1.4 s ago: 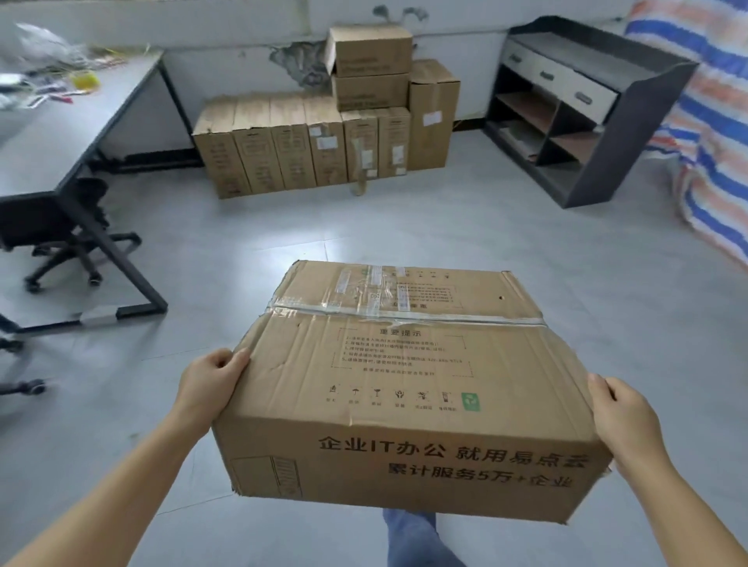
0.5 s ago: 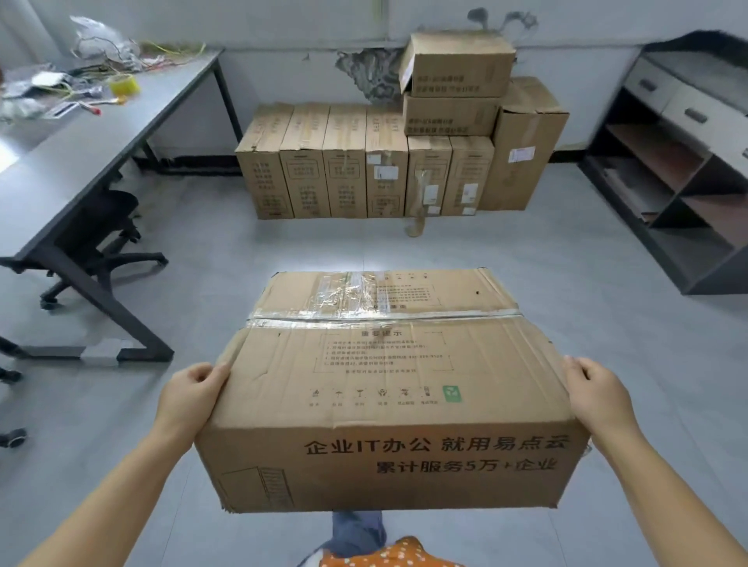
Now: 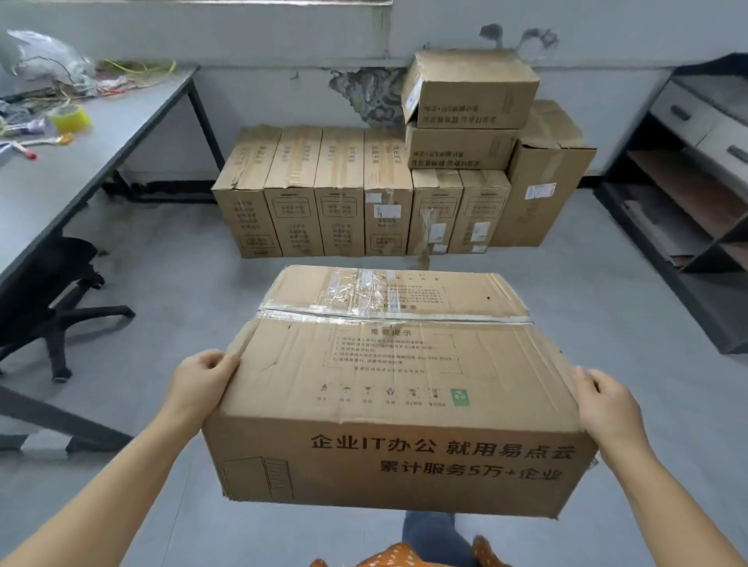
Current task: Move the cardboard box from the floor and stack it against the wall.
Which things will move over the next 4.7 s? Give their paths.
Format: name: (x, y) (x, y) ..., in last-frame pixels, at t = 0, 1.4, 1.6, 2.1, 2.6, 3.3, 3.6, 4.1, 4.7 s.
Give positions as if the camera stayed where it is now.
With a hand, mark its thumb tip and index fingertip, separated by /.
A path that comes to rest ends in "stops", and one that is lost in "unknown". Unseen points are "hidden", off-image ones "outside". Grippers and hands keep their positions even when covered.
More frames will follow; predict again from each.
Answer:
cardboard box with black text and green logo: (397, 380) (329, 95) (336, 82) (345, 96) (353, 106) (355, 103) (355, 103) (355, 103) hidden
left hand: (237, 350)/(222, 383) (259, 95)/(256, 98) (271, 85)/(269, 88) (295, 103)/(294, 106) (305, 116)/(306, 119) (316, 86)/(313, 85) (321, 60)/(324, 56) (339, 45)/(352, 56) (359, 105)/(367, 94)
right hand: (581, 369)/(591, 400) (403, 90)/(404, 95) (404, 79)/(406, 82) (402, 112)/(404, 116) (403, 128)/(411, 123) (395, 101)/(399, 99) (389, 76)/(395, 75) (365, 69)/(384, 88) (270, 140)/(287, 176)

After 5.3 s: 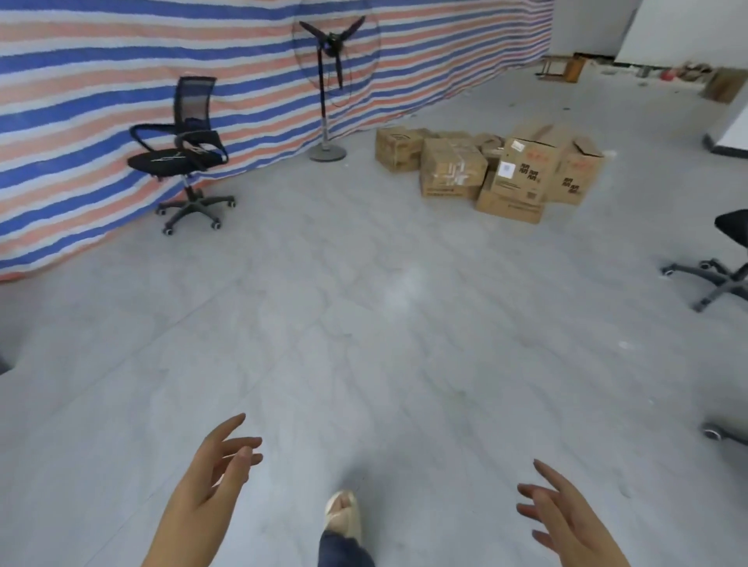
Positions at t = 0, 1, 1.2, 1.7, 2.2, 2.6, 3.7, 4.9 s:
plain-topped cardboard box with crossed clear tape: (453, 161) (453, 161) (453, 161) (453, 161) (453, 161) (453, 161) (453, 161) (450, 136)
left hand: (242, 455)/(254, 423) (388, 173)/(394, 163) (395, 157)/(400, 148) (364, 118)/(369, 114) (391, 86)/(388, 92) (395, 82)/(394, 84) (438, 102)/(438, 104) (439, 112)/(434, 116)
right hand: (528, 494)/(520, 464) (509, 190)/(507, 180) (498, 159)/(495, 152) (444, 116)/(448, 121) (444, 115)/(444, 115) (445, 101)/(444, 100) (463, 124)/(463, 129) (473, 137)/(470, 140)

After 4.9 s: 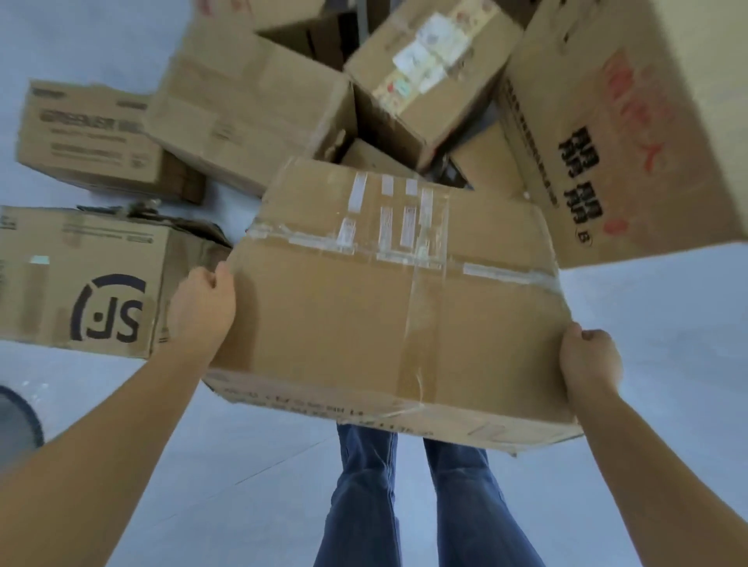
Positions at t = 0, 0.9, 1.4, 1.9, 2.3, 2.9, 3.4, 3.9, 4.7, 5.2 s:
plain-topped cardboard box with crossed clear tape: (392, 304) outside outside outside outside outside outside outside hidden hidden
left hand: (218, 258)/(218, 284) outside unknown
right hand: (581, 327)/(569, 345) (518, 248)/(498, 267) outside outside outside outside unknown

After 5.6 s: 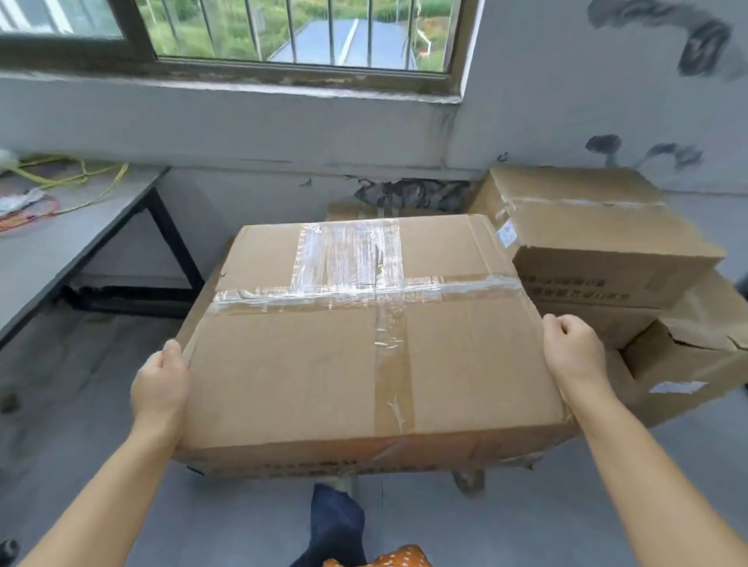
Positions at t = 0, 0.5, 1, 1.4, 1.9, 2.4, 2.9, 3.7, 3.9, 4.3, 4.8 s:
plain-topped cardboard box with crossed clear tape: (368, 339) (392, 189) (403, 197) (405, 194) (390, 199) (390, 199) hidden hidden hidden hidden hidden
left hand: (169, 345)/(184, 370) (273, 170)/(277, 191) (308, 189)/(311, 201) (315, 193)/(303, 191) (313, 170)/(319, 170) (395, 240)/(417, 244) outside unknown
right hand: (552, 320)/(555, 344) (512, 186)/(511, 195) (502, 209)/(501, 215) (498, 202)/(500, 201) (480, 212)/(488, 224) (513, 452)/(553, 464) unknown

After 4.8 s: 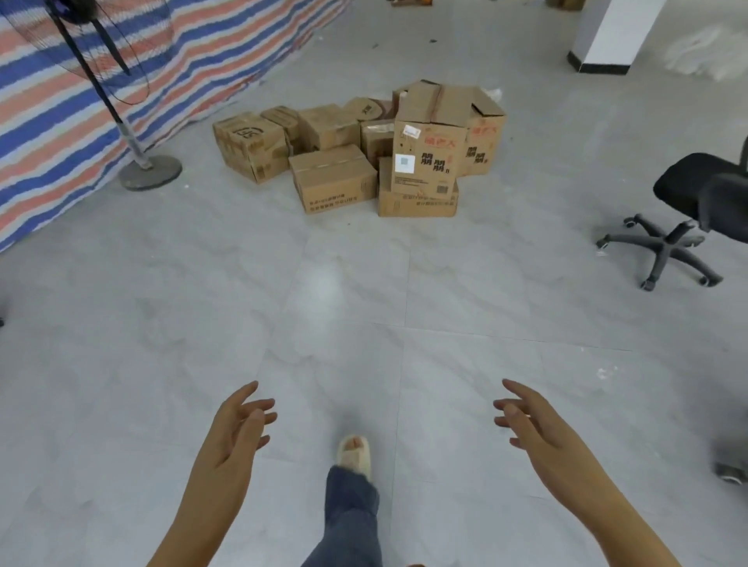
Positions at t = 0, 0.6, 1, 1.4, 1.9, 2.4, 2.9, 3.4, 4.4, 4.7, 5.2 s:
tall cardboard box with red lettering and QR label: (429, 138) (429, 138) (429, 138) (429, 138) (429, 138) (431, 135) (430, 122) (426, 135) (376, 121) (365, 148) (400, 209)
left hand: (255, 413)/(264, 384) (364, 150)/(370, 139) (408, 119)/(405, 112) (406, 102)/(409, 96) (405, 66)/(402, 70) (399, 110)/(393, 121) (405, 86)/(407, 88) (399, 61)/(399, 69) (379, 59)/(382, 67) (405, 95)/(401, 89) (476, 137)/(475, 141)
right hand: (503, 409)/(498, 385) (504, 196)/(501, 185) (521, 134)/(518, 128) (503, 106)/(500, 103) (480, 81)/(480, 86) (461, 118)/(466, 128) (470, 88)/(470, 95) (457, 57)/(454, 65) (411, 50)/(408, 50) (382, 61)/(383, 77) (365, 119)/(372, 132)

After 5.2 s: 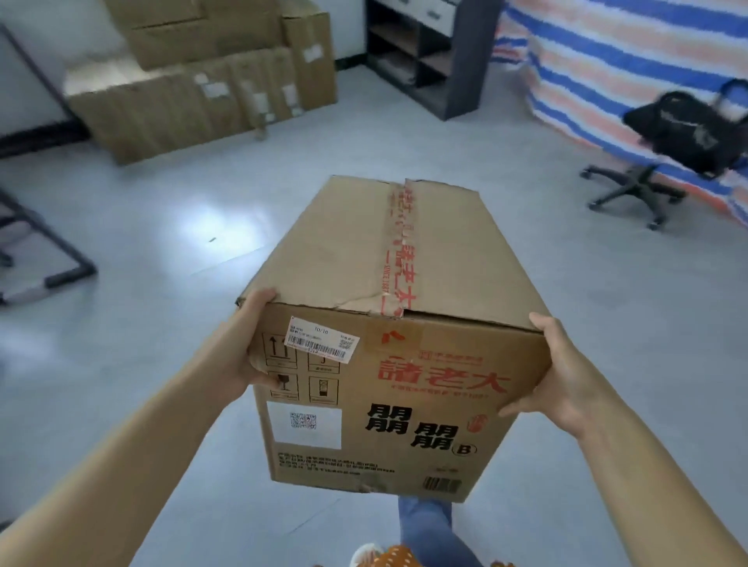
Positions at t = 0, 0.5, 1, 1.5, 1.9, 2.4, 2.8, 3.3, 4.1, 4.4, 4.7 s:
tall cardboard box with red lettering and QR label: (392, 327) (283, 254) (151, 195) (116, 116) (90, 69) (35, 22) outside outside outside stops
left hand: (284, 290)/(290, 307) (166, 239)/(186, 258) (14, 174)/(39, 187) (9, 90)/(24, 103) outside/(10, 55) outside outside outside outside/(26, 1) outside/(33, 2) outside/(33, 0)
right hand: (529, 317)/(505, 325) (361, 182)/(354, 197) (207, 124)/(208, 141) (163, 61)/(165, 76) (127, 18)/(130, 30) outside outside outside outside/(109, 0) stops

